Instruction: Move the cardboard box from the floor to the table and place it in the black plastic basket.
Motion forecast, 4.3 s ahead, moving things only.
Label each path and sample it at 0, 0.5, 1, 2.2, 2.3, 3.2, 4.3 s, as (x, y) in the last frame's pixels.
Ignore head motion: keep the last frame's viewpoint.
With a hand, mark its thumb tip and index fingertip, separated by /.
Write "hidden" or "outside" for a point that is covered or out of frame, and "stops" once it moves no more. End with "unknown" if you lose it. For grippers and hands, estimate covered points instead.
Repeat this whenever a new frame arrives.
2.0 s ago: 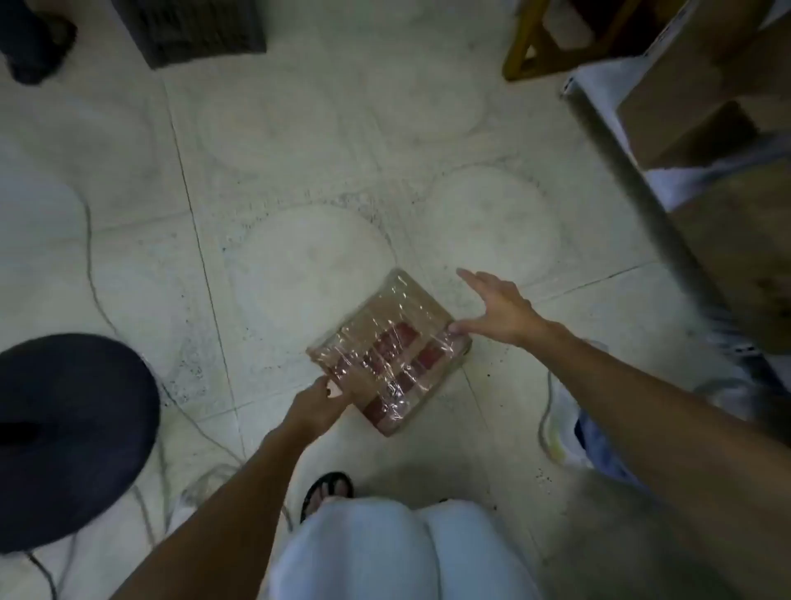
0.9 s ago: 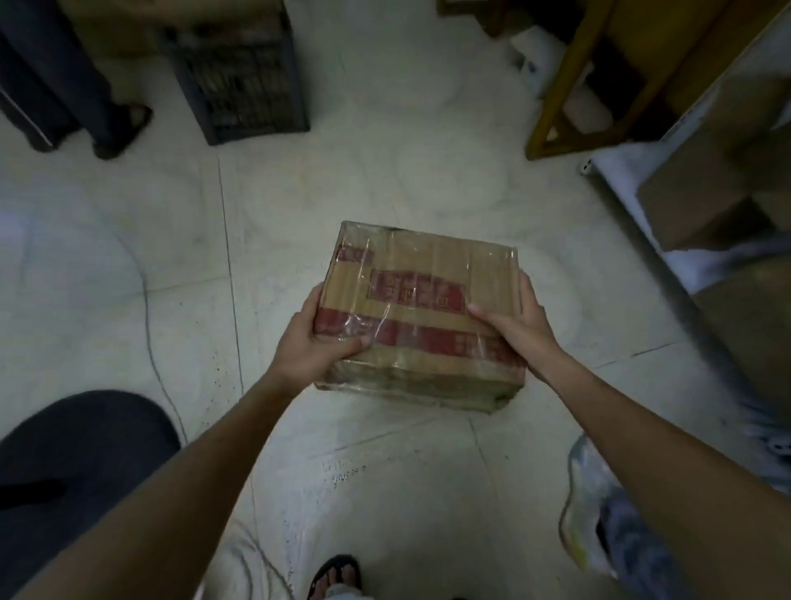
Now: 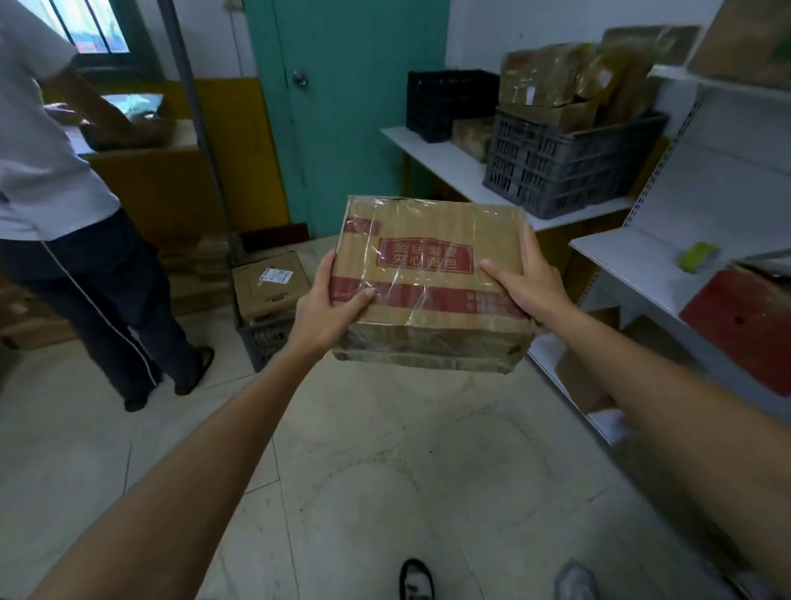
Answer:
cardboard box with red stripe: (433, 281) (426, 207) (414, 151) (403, 101) (399, 96) (421, 28) (475, 29)
left hand: (372, 285)/(332, 242) (384, 208)/(351, 177) (382, 150)/(359, 130) (382, 99)/(368, 89) (378, 95)/(365, 85) (402, 29)/(394, 19) (460, 35)/(464, 30)
right hand: (480, 256)/(519, 213) (467, 185)/(492, 160) (445, 135)/(466, 117) (420, 92)/(432, 80) (415, 87)/(429, 75) (440, 20)/(458, 9) (502, 8)/(516, 7)

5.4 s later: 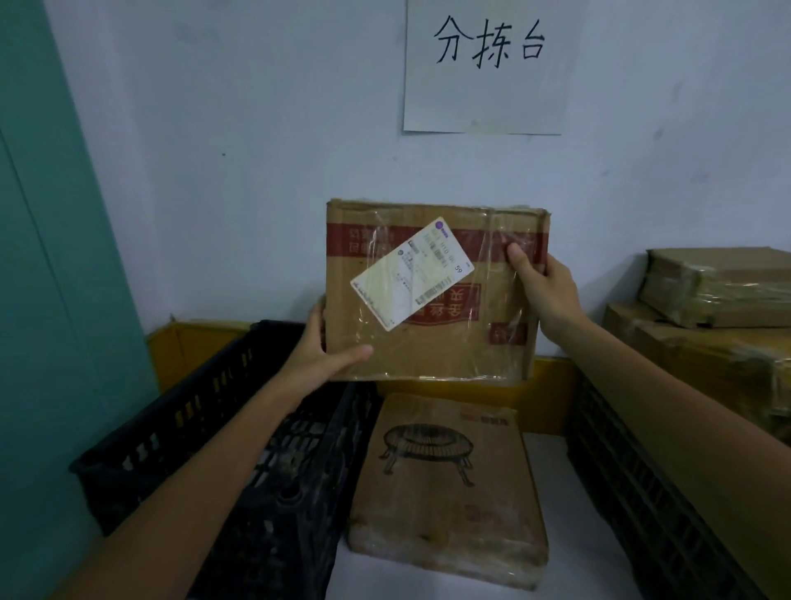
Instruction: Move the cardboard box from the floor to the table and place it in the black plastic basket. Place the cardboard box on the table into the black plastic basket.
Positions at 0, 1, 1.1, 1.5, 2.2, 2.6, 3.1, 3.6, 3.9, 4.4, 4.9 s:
cardboard box with red stripe: (435, 292) (355, 295) (325, 288) (270, 304) (277, 366) (275, 406) (271, 404) (284, 412) stops
flat cardboard box with grill drawing: (447, 485) (447, 485) (447, 485) (447, 485) (447, 485) (447, 485) (447, 485) (447, 485) (447, 485) (449, 482) (446, 462)
left hand: (376, 342)/(334, 289) (293, 344)/(255, 300) (263, 336)/(228, 292) (202, 371)/(179, 325) (205, 419)/(200, 378) (206, 427)/(199, 389) (207, 421)/(199, 388) (286, 366)/(287, 342) (384, 383)/(384, 358) (398, 514)/(367, 468) (400, 507)/(356, 441)
right hand: (507, 244)/(504, 256) (419, 276)/(437, 256) (393, 272)/(431, 240) (329, 281)/(357, 262) (322, 341)/(347, 325) (271, 457)/(292, 414) (290, 429)/(286, 397) (344, 349)/(350, 313) (452, 378)/(456, 341) (494, 533)/(503, 487) (507, 498)/(514, 462)

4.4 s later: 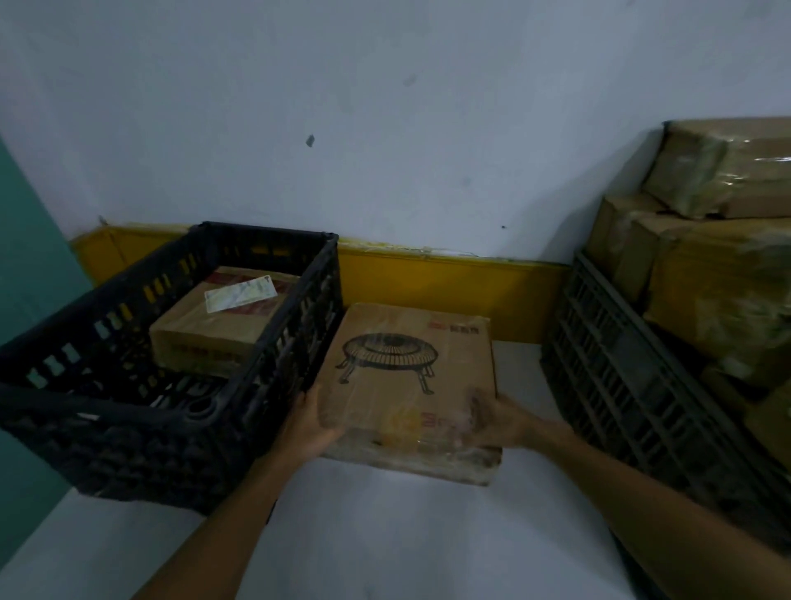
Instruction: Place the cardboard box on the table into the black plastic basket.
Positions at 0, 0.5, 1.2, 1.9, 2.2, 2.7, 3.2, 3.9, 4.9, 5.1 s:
flat cardboard box with grill drawing: (410, 390) (408, 371) (442, 328) (448, 329) (454, 285) (444, 178) (253, 153) (203, 179) (216, 246) (219, 225)
left hand: (347, 422)/(317, 378) (347, 416)/(303, 351) (378, 352)/(331, 277) (345, 290)/(301, 269) (381, 350)/(339, 304) (331, 232)/(296, 201) (107, 205)/(69, 172) (80, 225)/(58, 212) (67, 217)/(62, 226) (60, 197)/(60, 209)
right hand: (445, 439)/(463, 394) (462, 406)/(476, 370) (538, 263)/(535, 281) (518, 247)/(551, 194) (544, 206)/(572, 167) (529, 140)/(577, 93) (320, 119)/(382, 75) (247, 107)/(280, 70) (278, 191)/(310, 180) (281, 160)/(310, 159)

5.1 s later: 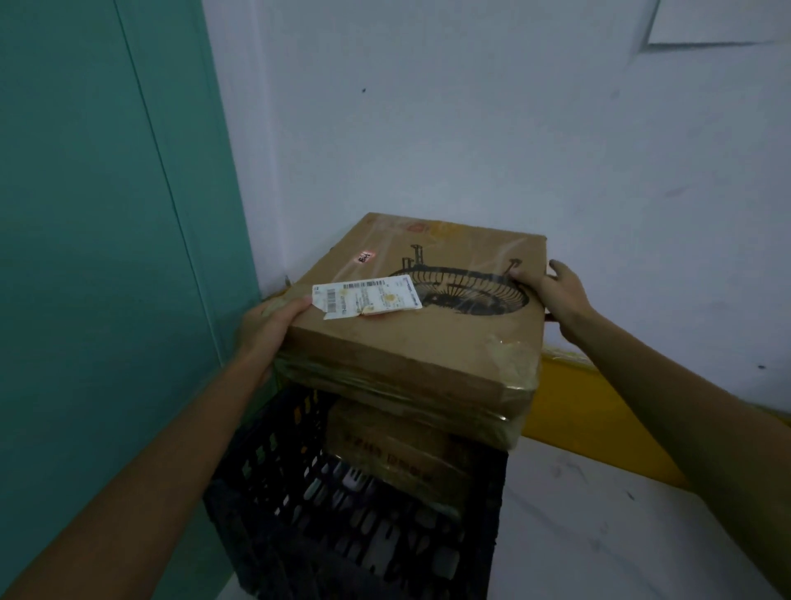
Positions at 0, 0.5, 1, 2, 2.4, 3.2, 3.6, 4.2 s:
flat cardboard box with grill drawing: (418, 319) (540, 325) (707, 383) (476, 269) (483, 241) (460, 256) (458, 252) (452, 272)
left hand: (309, 294)/(298, 299) (413, 303)/(395, 294) (548, 346)/(526, 334) (353, 318)/(330, 282) (375, 292)/(354, 258) (371, 309)/(351, 277) (363, 302)/(344, 285) (344, 306)/(326, 295)
right hand: (513, 270)/(533, 265) (647, 275)/(662, 273) outside (569, 242)/(593, 206) (556, 225)/(601, 185) (527, 241)/(562, 225) (538, 228)/(563, 222) (528, 274)/(546, 274)

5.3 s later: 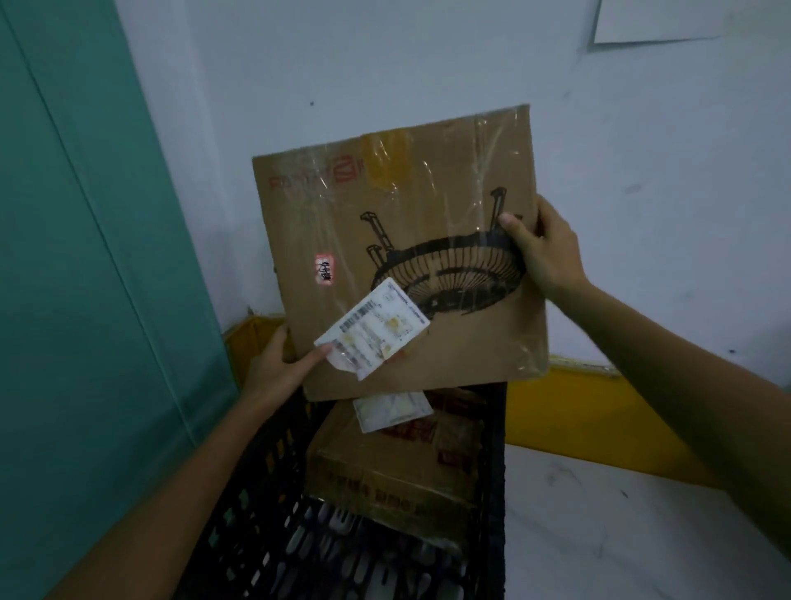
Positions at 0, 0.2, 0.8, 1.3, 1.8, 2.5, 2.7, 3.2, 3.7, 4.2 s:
flat cardboard box with grill drawing: (405, 257) (431, 258) (402, 298) (395, 310) (390, 342) (340, 366) (342, 371) (330, 367) (359, 365) (368, 359)
left hand: (334, 341)/(305, 319) (333, 314)/(306, 313) (338, 343)/(286, 295) (347, 354)/(275, 299) (375, 380)/(279, 330) (337, 458)/(238, 389) (332, 483)/(242, 389) (331, 432)/(220, 361) (247, 377)/(210, 320) (238, 380)/(205, 306)
right hand: (500, 209)/(508, 197) (485, 180)/(486, 150) (409, 216)/(396, 172) (407, 225)/(386, 179) (411, 237)/(382, 193) (388, 305)/(394, 233) (392, 309)/(407, 237) (374, 294)/(395, 237) (434, 254)/(454, 211) (464, 241)/(482, 216)

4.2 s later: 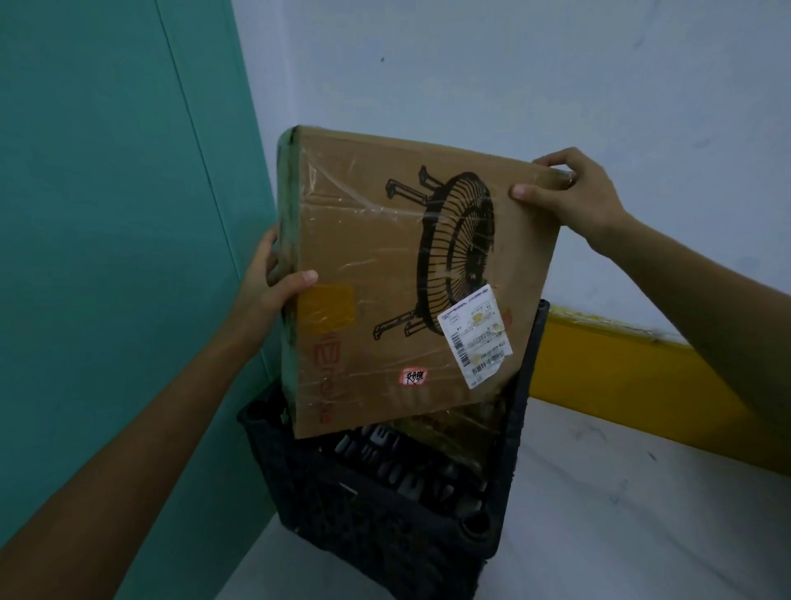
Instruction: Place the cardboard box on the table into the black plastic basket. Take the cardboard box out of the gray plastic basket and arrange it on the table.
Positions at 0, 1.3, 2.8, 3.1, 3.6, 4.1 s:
flat cardboard box with grill drawing: (418, 278) (424, 222) (461, 220) (449, 216) stops
left hand: (319, 275)/(292, 226) (302, 189)/(296, 176) (398, 264)/(374, 223) (423, 266)/(410, 227) (512, 303)/(501, 257) outside
right hand: (512, 184)/(533, 164) (528, 198)/(544, 171) (531, 224)/(585, 193) (567, 226)/(621, 181) (633, 264)/(687, 197) outside

